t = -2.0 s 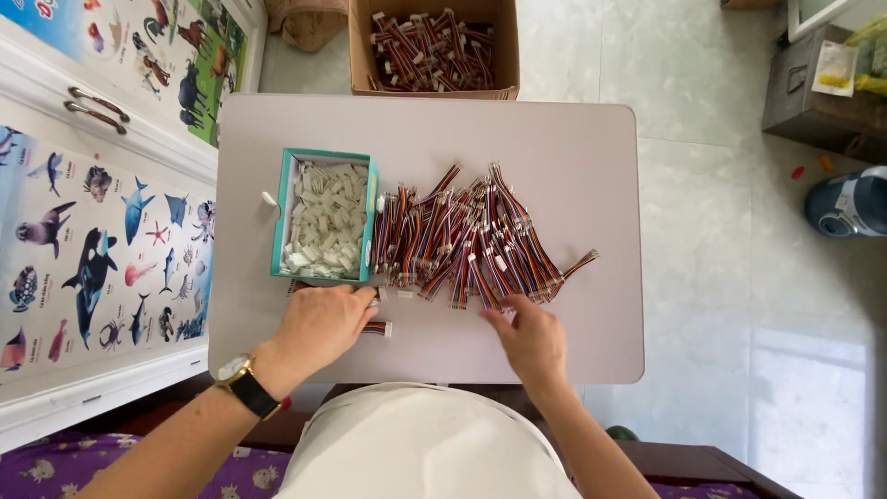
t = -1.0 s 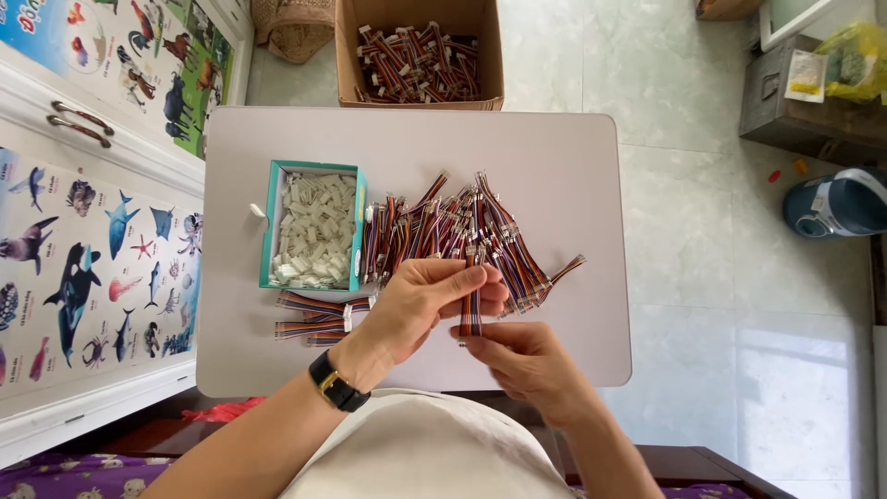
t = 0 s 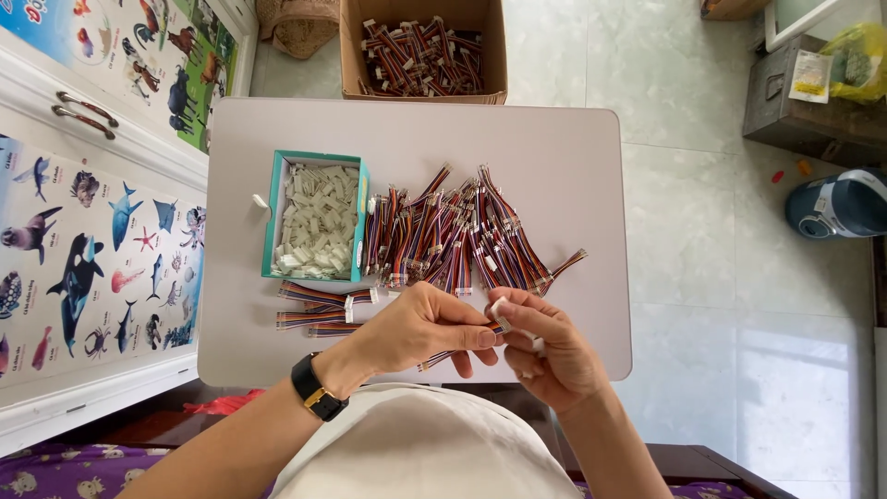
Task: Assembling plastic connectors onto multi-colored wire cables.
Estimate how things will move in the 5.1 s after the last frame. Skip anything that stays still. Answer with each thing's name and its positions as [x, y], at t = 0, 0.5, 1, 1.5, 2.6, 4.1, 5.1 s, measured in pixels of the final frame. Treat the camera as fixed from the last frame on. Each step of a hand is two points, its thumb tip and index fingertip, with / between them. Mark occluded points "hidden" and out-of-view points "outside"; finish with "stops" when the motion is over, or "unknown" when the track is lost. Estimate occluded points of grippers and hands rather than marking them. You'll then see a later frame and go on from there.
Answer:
multi-colored wire cable: [457, 348] [453, 347] [435, 331] [432, 331] [469, 325] [458, 319] [347, 327]
white plastic connector: [499, 308] [485, 316] [491, 318] [491, 318] [488, 318] [479, 323] [383, 315]
left hand: [490, 340]/[498, 341] [486, 345]/[495, 345] [472, 330]/[471, 341] [474, 336]/[481, 335] [473, 327]/[475, 360] [460, 325]/[453, 343] [505, 296]/[508, 302]
right hand: [506, 305]/[492, 290] [495, 310]/[480, 312] [508, 328]/[491, 304] [504, 325]/[492, 300] [486, 325]/[490, 309] [482, 334]/[479, 322] [548, 308]/[540, 316]

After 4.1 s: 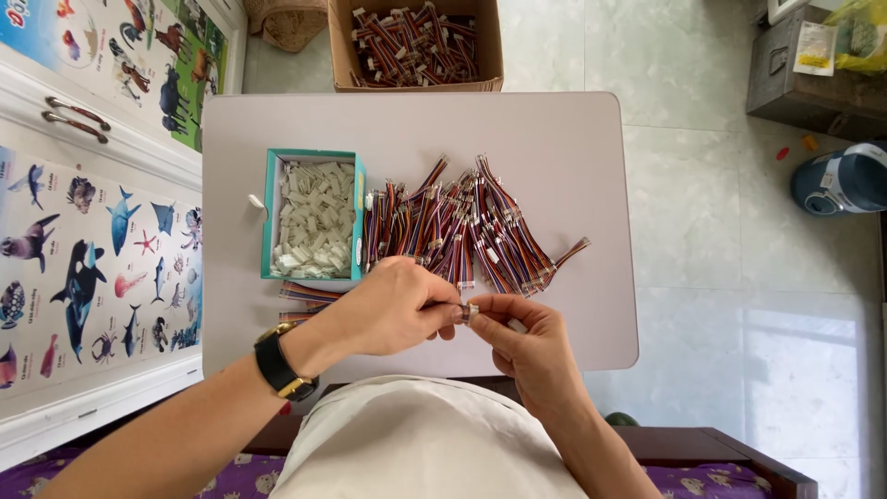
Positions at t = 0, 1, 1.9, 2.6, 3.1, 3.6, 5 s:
multi-colored wire cable: [450, 309] [336, 325] stops
multi-colored wire cable: hidden [515, 267] [499, 307] [480, 321] [456, 311] [457, 324] [461, 318]
white plastic connector: [473, 312] [373, 307] [373, 307] [373, 307] hidden hidden hidden
white plastic connector: hidden hidden hidden hidden [501, 283] [487, 295] [503, 313]
handful of white plastic connectors: [516, 326] hidden [567, 346] [529, 324] [509, 311] [523, 326] hidden
left hand: [454, 315]/[447, 333] [500, 283]/[504, 289] [513, 296]/[529, 292] [513, 291]/[523, 293] [480, 290]/[492, 291] [483, 312]/[494, 312] [484, 321]/[492, 324]
right hand: [478, 323]/[474, 310] [545, 293]/[537, 302] [542, 286]/[517, 289] [524, 261]/[501, 265] [510, 286]/[497, 262] [503, 293]/[488, 285] [515, 318]/[498, 297]

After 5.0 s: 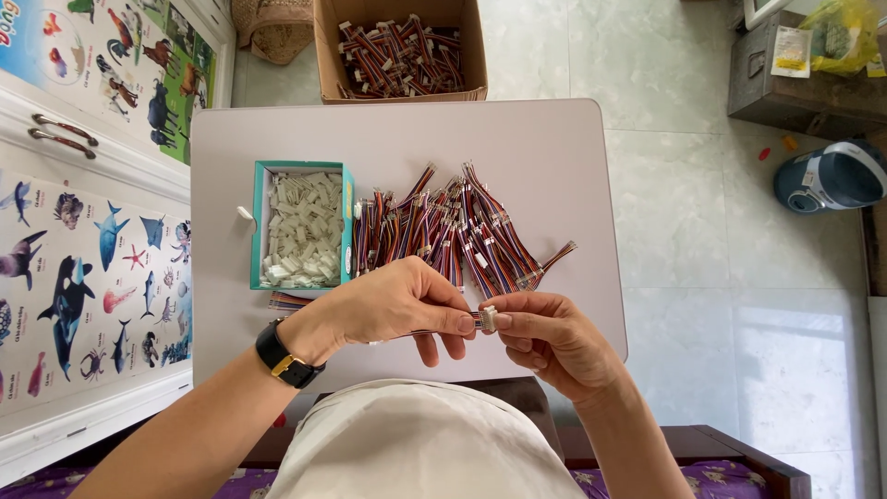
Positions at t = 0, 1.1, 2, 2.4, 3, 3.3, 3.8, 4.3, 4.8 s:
multi-colored wire cable: [446, 324] [456, 304] [452, 302] [363, 322] [328, 347] stops
multi-colored wire cable: hidden hidden hidden [521, 256] [505, 298] [493, 277] [473, 340] [456, 320] [442, 340]
white plastic connector: [489, 319] [480, 303] [472, 302] [385, 315] [356, 330] [356, 330] hidden hidden hidden
handful of white plastic connectors: hidden hidden hidden hidden hidden hidden hidden [528, 320] [499, 319]
left hand: [471, 327]/[480, 330] [462, 310]/[459, 338] [453, 309]/[441, 313] [375, 329]/[374, 312] [498, 288]/[517, 297] [506, 306]/[518, 304] [506, 326]/[516, 330] [480, 299]/[488, 314] [477, 329]/[476, 345]
right hand: [503, 323]/[486, 303] [484, 313]/[483, 303] [473, 308]/[471, 300] [539, 280]/[544, 290] [516, 306]/[504, 317] [504, 323]/[486, 327] [519, 289]/[498, 294] [537, 286]/[492, 269] [505, 304]/[483, 289]

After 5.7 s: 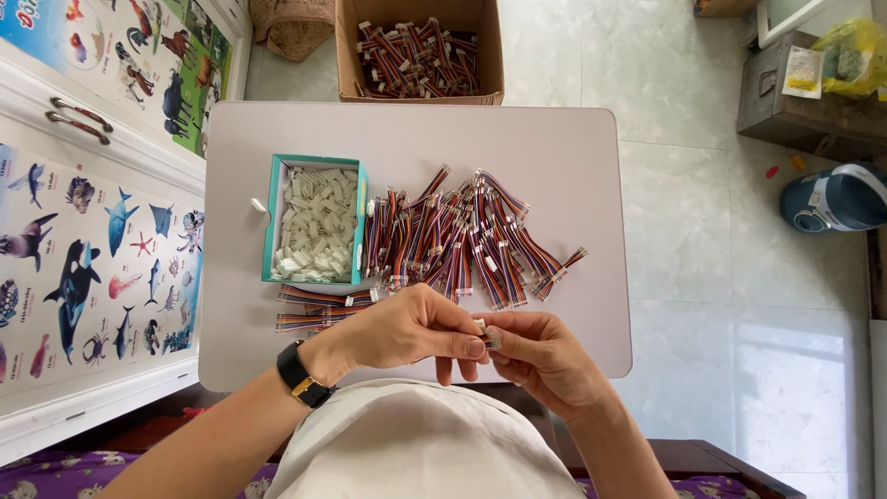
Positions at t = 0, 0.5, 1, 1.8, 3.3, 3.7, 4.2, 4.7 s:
multi-colored wire cable: [450, 344] [433, 339] [431, 337] [462, 328] [462, 319] [467, 310] [467, 299] [452, 304]
white plastic connector: [482, 327] [488, 333] [486, 332] [485, 327] [483, 319] [483, 311] stops
left hand: [479, 351]/[489, 358] [470, 343]/[467, 358] [468, 345]/[456, 356] [471, 341]/[465, 349] [463, 316]/[450, 349] [470, 318]/[458, 341] [472, 315]/[466, 318] [464, 320]/[460, 307]
right hand: [494, 337]/[475, 327] [502, 336]/[483, 321] [500, 332]/[483, 318] [497, 333]/[487, 322] [484, 323]/[483, 312] [488, 320]/[481, 311] [494, 308]/[489, 294] [492, 314]/[491, 302]

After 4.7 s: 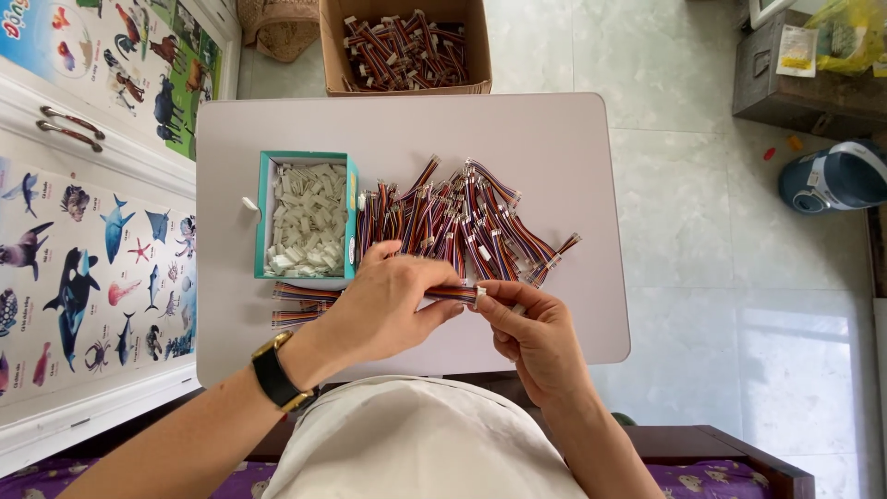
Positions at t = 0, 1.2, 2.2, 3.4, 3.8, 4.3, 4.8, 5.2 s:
multi-colored wire cable: [443, 292] [343, 319] hidden [335, 305] [335, 305] hidden hidden hidden
multi-colored wire cable: hidden [486, 199] [441, 269] [429, 334] [430, 324] [408, 321] [447, 308] [449, 302]
white plastic connector: [480, 295] [375, 316] hidden hidden hidden hidden hidden hidden
handful of white plastic connectors: hidden hidden hidden [509, 330] hidden hidden hidden [518, 313]
left hand: [457, 309]/[454, 297] [360, 329]/[359, 319] [455, 246]/[480, 238] [468, 329]/[481, 330] [464, 316]/[480, 314] [457, 320]/[460, 329] [462, 322]/[465, 329] [469, 319]/[459, 329]
right hand: [486, 303]/[485, 292] [496, 220]/[516, 216] [491, 308]/[480, 301] [493, 295]/[477, 271] [488, 298]/[469, 299] [496, 310]/[478, 302] [494, 312]/[480, 303] [479, 314]/[476, 310]

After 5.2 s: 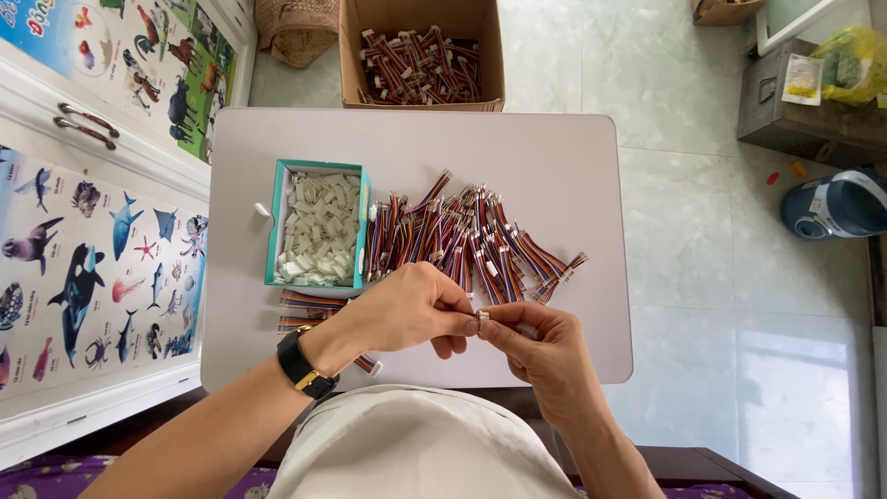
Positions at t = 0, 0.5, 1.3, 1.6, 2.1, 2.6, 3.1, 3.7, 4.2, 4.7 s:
multi-colored wire cable: [464, 319] [459, 315] [448, 300] [451, 300] [440, 312] [392, 307] [362, 307] stops
multi-colored wire cable: hidden hidden [547, 254] [547, 254] [547, 254] [558, 259] [519, 266] [484, 327] [468, 322] [458, 332]
white plastic connector: [482, 320] [483, 318] [482, 298] [478, 300] [469, 316] [433, 309] [398, 301] hidden hidden hidden
handful of white plastic connectors: [527, 330] [523, 327] hidden hidden hidden hidden [549, 347] hidden hidden hidden
left hand: [479, 334]/[469, 343] [467, 327]/[460, 344] [461, 311]/[461, 311] [462, 311]/[458, 311] [458, 328]/[452, 332] [409, 316]/[413, 302] [516, 283]/[528, 281] [519, 308]/[526, 319] [499, 306]/[508, 314] [479, 319]/[495, 318]
right hand: [488, 329]/[485, 325] [488, 325]/[482, 317] [489, 306]/[481, 300] [483, 312]/[475, 306] [479, 320]/[471, 318] [562, 289]/[570, 291] [537, 315]/[526, 324] [520, 291]/[505, 279] [511, 286]/[499, 291] [509, 304]/[495, 283]

